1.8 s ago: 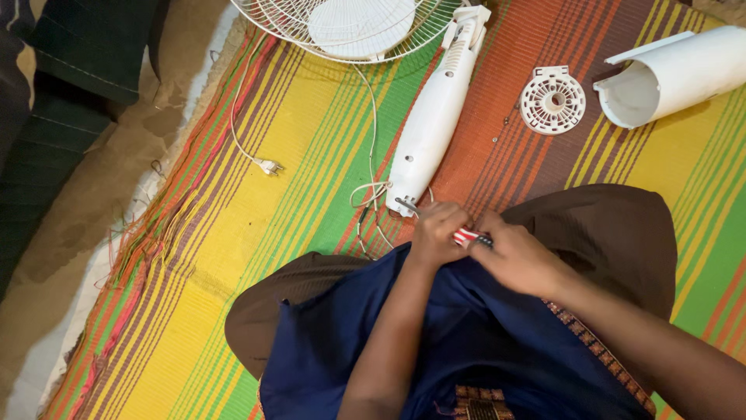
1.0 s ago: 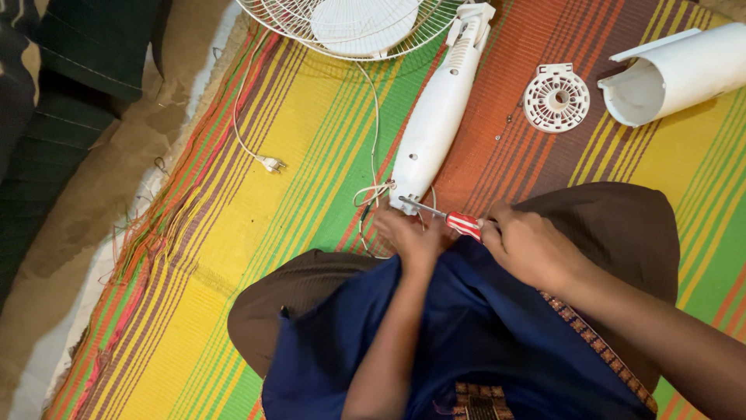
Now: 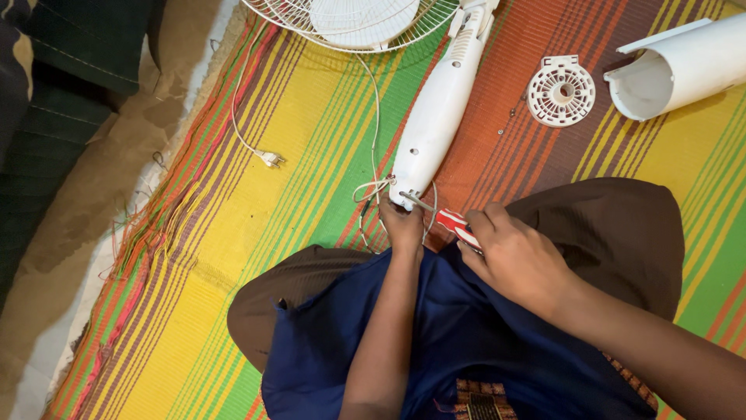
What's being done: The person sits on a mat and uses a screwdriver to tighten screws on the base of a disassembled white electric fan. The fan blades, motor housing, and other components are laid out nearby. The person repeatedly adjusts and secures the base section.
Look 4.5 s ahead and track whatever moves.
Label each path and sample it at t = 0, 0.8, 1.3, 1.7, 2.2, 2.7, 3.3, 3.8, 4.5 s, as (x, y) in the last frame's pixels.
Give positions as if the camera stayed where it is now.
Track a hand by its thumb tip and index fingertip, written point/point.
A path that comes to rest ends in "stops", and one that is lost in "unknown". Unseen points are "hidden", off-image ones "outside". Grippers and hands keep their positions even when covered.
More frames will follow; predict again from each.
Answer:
screwdriver with stars-and-stripes handle: (450, 220) (432, 212) (412, 202) (438, 219) (440, 221) (437, 222) (433, 212) (435, 211) (456, 226)
left hand: (419, 206)/(400, 188) (417, 204)/(388, 186) (412, 204)/(381, 189) (423, 208)/(394, 187) (426, 206)/(385, 187) (423, 204)/(388, 185) (423, 205)/(389, 187) (420, 204)/(386, 185) (464, 218)/(447, 213)
right hand: (463, 249)/(474, 223) (458, 238)/(449, 224) (425, 217)/(428, 210) (459, 242)/(466, 224) (461, 248)/(466, 227) (461, 244)/(464, 230) (465, 229)/(458, 218) (446, 219)/(468, 220) (474, 218)/(463, 239)

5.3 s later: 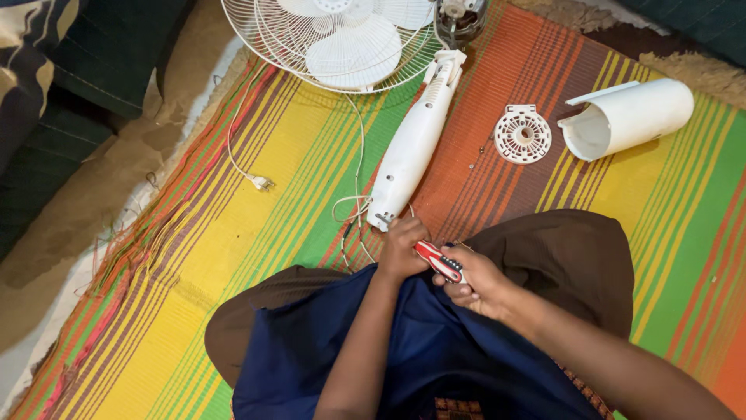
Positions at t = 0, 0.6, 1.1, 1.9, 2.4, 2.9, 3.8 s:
left hand: (437, 245)/(421, 244) (406, 246)/(384, 227) (391, 237)/(373, 225) (391, 233)/(376, 220) (436, 243)/(426, 243) (443, 238)/(425, 244) (384, 251)/(363, 224)
right hand: (445, 251)/(442, 262) (427, 271)/(431, 252) (434, 261)/(440, 243) (430, 259)/(441, 250) (425, 261)/(434, 241) (433, 268)/(448, 252) (442, 262)/(457, 246)

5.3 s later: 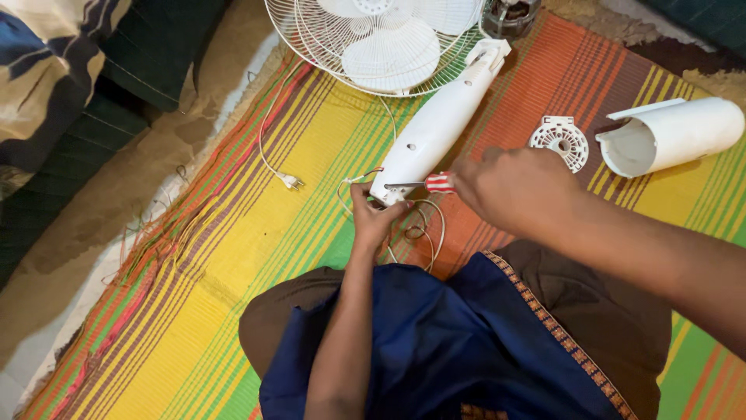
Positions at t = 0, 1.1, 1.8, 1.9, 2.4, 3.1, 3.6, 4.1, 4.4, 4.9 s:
screwdriver with stars-and-stripes handle: (438, 183) (450, 235) (447, 251) (443, 256) (442, 258) (510, 153) (507, 144) (482, 109) (484, 112) (523, 115)
white fan stand column with attached motor: (439, 124) (448, 134) (458, 143) (458, 144) (456, 145) (463, 147) (457, 143) (445, 126) (448, 128) (452, 137)
left hand: (408, 203)/(376, 187) (404, 200)/(368, 175) (411, 206)/(377, 179) (409, 207)/(376, 180) (403, 210)/(371, 184) (418, 220)/(388, 180) (413, 221)/(398, 170) (427, 228)/(409, 192) (426, 227)/(400, 196) (427, 234)/(399, 198)
right hand: (462, 183)/(481, 177) (473, 233)/(464, 254) (447, 261)/(449, 248) (444, 265)/(438, 263) (451, 252)/(432, 266) (491, 145)/(495, 154) (485, 137)/(493, 141) (456, 115)/(472, 112) (459, 113)/(478, 102) (516, 154)/(531, 126)

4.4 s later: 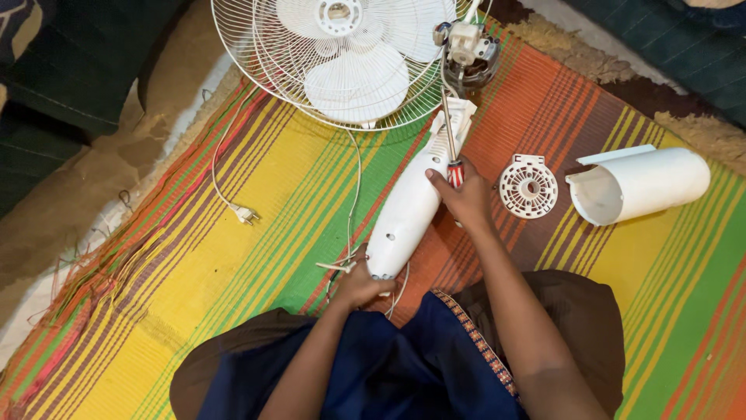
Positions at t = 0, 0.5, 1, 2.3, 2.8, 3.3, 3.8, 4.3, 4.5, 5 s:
screwdriver with stars-and-stripes handle: (455, 170) (494, 195) (447, 319) (427, 324) (423, 318) (419, 315) (416, 310) (417, 321) (416, 322) (412, 313)
white fan stand column with attached motor: (416, 194) (421, 195) (418, 201) (417, 202) (419, 200) (421, 206) (427, 238) stops
left hand: (394, 287)/(367, 245) (394, 291)/(367, 245) (395, 293)/(366, 245) (396, 292)/(370, 251) (398, 289)/(366, 245) (395, 293)/(360, 254) (407, 312)/(404, 290) (417, 327)/(404, 298) (410, 318)/(402, 300) (410, 317)/(400, 293)
right hand: (429, 172)/(449, 157) (486, 233)/(501, 209) (450, 327)/(468, 302) (434, 338)/(446, 317) (424, 325)/(443, 304) (415, 315)/(444, 305) (414, 341)/(430, 296) (421, 344)/(428, 316) (417, 347)/(428, 319) (433, 341)/(434, 313)

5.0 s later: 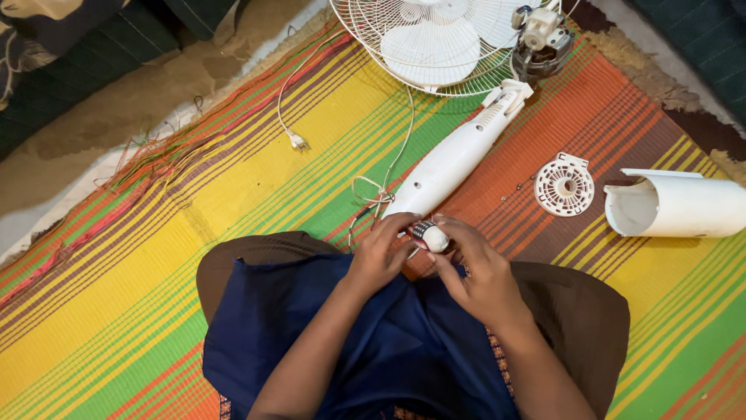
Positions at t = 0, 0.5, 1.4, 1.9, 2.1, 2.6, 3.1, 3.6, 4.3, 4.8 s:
screwdriver with stars-and-stripes handle: (421, 231) (419, 236) (424, 237) (421, 242) (424, 245) (419, 243) (421, 243) (413, 235) (395, 234) (389, 234)
left hand: (417, 244)/(415, 216) (413, 244)/(411, 222) (416, 246)/(419, 222) (414, 247)/(417, 222) (421, 257)/(419, 229) (411, 249)/(415, 224) (415, 251)/(418, 229) (396, 240)/(411, 215) (427, 240)/(407, 221) (419, 244)/(400, 210)
right hand: (433, 253)/(442, 224) (425, 268)/(427, 239) (437, 263)/(423, 245) (434, 268)/(427, 241) (425, 270)/(436, 244) (429, 265)/(430, 242) (429, 268)/(432, 246) (410, 248)/(431, 225) (420, 239)/(417, 224) (442, 233)/(439, 221)

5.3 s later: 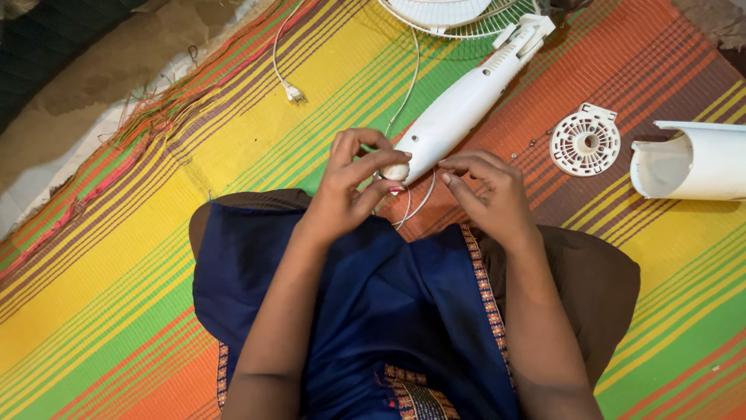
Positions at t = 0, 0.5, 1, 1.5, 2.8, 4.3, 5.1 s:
screwdriver with stars-and-stripes handle: (394, 171) (401, 180) (395, 172) (394, 174) (400, 172) (404, 186) (401, 186)
left hand: (401, 187)/(403, 157) (383, 189)/(414, 169) (400, 188)/(397, 154) (405, 194)/(397, 161) (414, 182)/(388, 158) (401, 204)/(400, 168) (402, 203)/(392, 162)
right hand: (446, 175)/(444, 162) (410, 194)/(417, 154) (406, 186)/(418, 155) (402, 187)/(415, 156) (394, 186)/(415, 159) (409, 201)/(409, 164) (406, 208)/(398, 169)

